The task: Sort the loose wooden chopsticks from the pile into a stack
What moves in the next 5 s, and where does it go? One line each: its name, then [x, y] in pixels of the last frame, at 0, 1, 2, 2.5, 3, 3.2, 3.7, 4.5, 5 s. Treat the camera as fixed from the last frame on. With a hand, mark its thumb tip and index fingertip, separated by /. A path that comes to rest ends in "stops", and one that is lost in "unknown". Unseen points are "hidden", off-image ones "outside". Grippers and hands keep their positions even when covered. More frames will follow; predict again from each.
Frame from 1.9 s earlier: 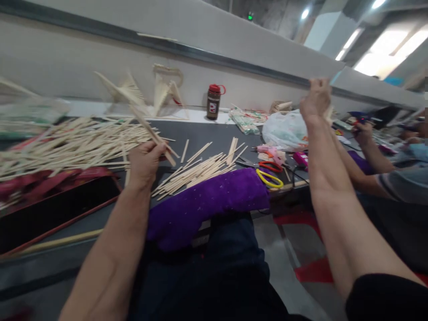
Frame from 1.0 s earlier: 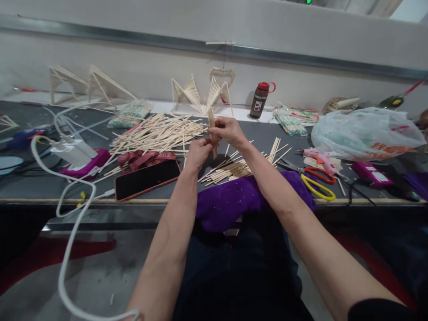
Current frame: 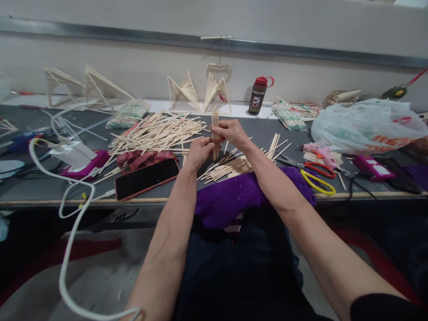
bundle of wooden chopsticks: [215, 134] [193, 125] [187, 121] [204, 127] [219, 131] [216, 128] [196, 120] [230, 146] [228, 146]
single wooden chopstick: hidden hidden [209, 165] [217, 162] [225, 139] [224, 140] [232, 148] hidden hidden
left hand: [217, 146]/[221, 145] [202, 131]/[204, 132] [198, 128]/[200, 130] [209, 135]/[212, 136] [218, 143]/[222, 145] [215, 140]/[219, 141] [203, 131]/[206, 131] [228, 148]/[230, 149] [226, 148]/[227, 150]
right hand: [211, 129]/[214, 133] [249, 145]/[251, 145] [230, 151]/[230, 153] [234, 138]/[237, 143] [229, 134]/[229, 132] [231, 134]/[232, 133] [241, 152]/[240, 153] [243, 140]/[245, 140] [243, 143]/[242, 141]

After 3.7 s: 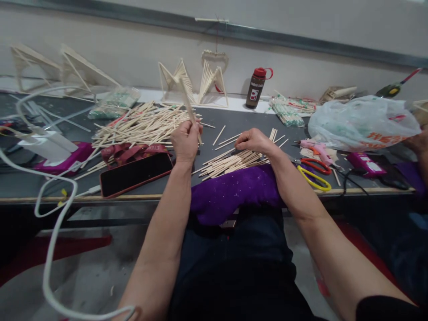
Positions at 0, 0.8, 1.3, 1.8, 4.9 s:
bundle of wooden chopsticks: [191, 111] [226, 140] [225, 140] [231, 134] [214, 123]
left hand: [198, 124]/[202, 124] [225, 143]/[226, 144] [223, 142]/[223, 144] [222, 142]/[222, 142] [213, 138]/[217, 132]
right hand: [238, 147]/[237, 148] [241, 134]/[243, 134] [241, 138]/[240, 135] [245, 123]/[247, 125] unknown

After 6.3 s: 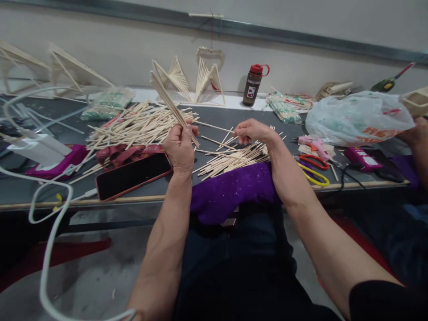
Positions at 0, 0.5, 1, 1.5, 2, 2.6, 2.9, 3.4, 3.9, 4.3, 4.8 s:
bundle of wooden chopsticks: [175, 109] [170, 109] [174, 109] [205, 118] [220, 126] [218, 120] [208, 117] [203, 128] [200, 127] [200, 127] [192, 123]
single wooden chopstick: hidden hidden hidden [225, 142] [231, 126] [221, 134] [221, 108] [209, 121] [204, 126] [205, 126] [212, 127]
left hand: [188, 126]/[192, 123] [184, 125]/[189, 123] [188, 126]/[191, 123] [205, 131]/[207, 130] [216, 138]/[218, 136] [215, 137]/[220, 135] [212, 135]/[215, 136] [207, 141]/[210, 142] stops
right hand: [234, 134]/[235, 139] [232, 137]/[236, 139] [232, 145]/[234, 145] [235, 143]/[232, 142] [239, 110]/[239, 115] [221, 113]/[220, 116] [216, 105]/[216, 110] [205, 118]/[205, 120] [199, 118]/[199, 121] [200, 118]/[201, 122] [209, 118]/[213, 123]

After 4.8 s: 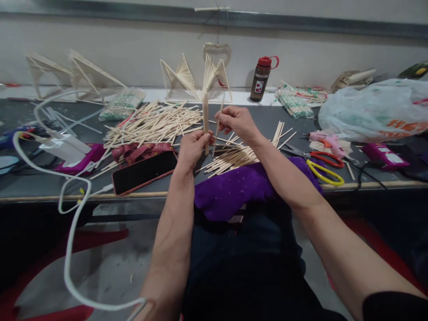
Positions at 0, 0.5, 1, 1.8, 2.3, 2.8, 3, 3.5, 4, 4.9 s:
bundle of wooden chopsticks: [197, 120] [189, 116] [169, 109] [157, 108] [164, 108] [167, 105] stops
single wooden chopstick: [218, 124] [251, 130] hidden hidden hidden hidden hidden hidden hidden hidden
right hand: [215, 115]/[219, 119] [250, 130]/[252, 129] [254, 141]/[257, 142] [246, 132]/[242, 134] [232, 133]/[226, 133] [246, 123]/[243, 123] [240, 132]/[234, 131] [250, 133]/[247, 133] [247, 133]/[245, 134] [241, 134]/[241, 134]

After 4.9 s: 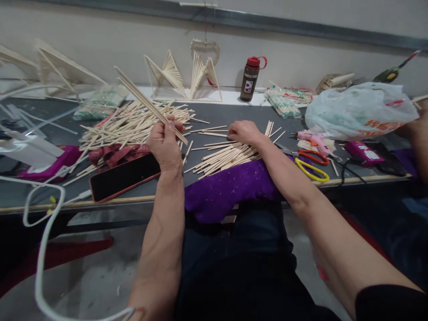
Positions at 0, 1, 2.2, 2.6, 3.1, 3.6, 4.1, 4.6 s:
bundle of wooden chopsticks: [152, 106] [166, 111] [168, 113] [165, 114] [192, 117] [202, 123] [205, 125] [188, 120]
single wooden chopstick: [215, 131] [223, 113] hidden hidden hidden hidden hidden hidden
single wooden chopstick: hidden hidden hidden hidden hidden [207, 117] [209, 119] [219, 131]
left hand: [169, 119]/[174, 119] [183, 122]/[185, 123] [181, 123]/[184, 124] [178, 123]/[181, 124] [199, 127]/[200, 129] [206, 134]/[208, 137] [208, 136]/[212, 140] [194, 131]/[197, 130]
right hand: [231, 135]/[232, 135] [224, 122]/[224, 121] [211, 134]/[207, 130] [221, 147]/[217, 147] [217, 145]/[216, 146] [205, 126]/[203, 132] [205, 127]/[206, 134] [215, 131]/[218, 130]

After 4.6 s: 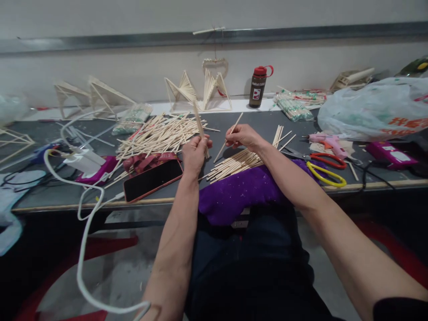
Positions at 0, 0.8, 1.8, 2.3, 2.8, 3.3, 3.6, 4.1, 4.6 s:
bundle of wooden chopsticks: [201, 129] [220, 137] [218, 138] [218, 138] [219, 137] [221, 137] [224, 136] [225, 137] [196, 136]
single wooden chopstick: [229, 137] [225, 134] [222, 130] [222, 130] [223, 131] [226, 127] [229, 127] [251, 103] [212, 128]
left hand: [206, 139]/[209, 138] [219, 146]/[225, 148] [222, 146]/[225, 148] [222, 147]/[225, 148] [222, 148]/[226, 149] [222, 146]/[226, 150] [224, 147]/[227, 151] [221, 148]/[223, 153] [206, 136]/[209, 143]
right hand: [224, 138]/[228, 137] [221, 139]/[220, 138] [218, 138]/[220, 141] [218, 138]/[219, 140] [218, 138]/[220, 141] [220, 140]/[220, 139] [223, 137]/[223, 135] [255, 97]/[257, 101] [219, 112]/[225, 115]

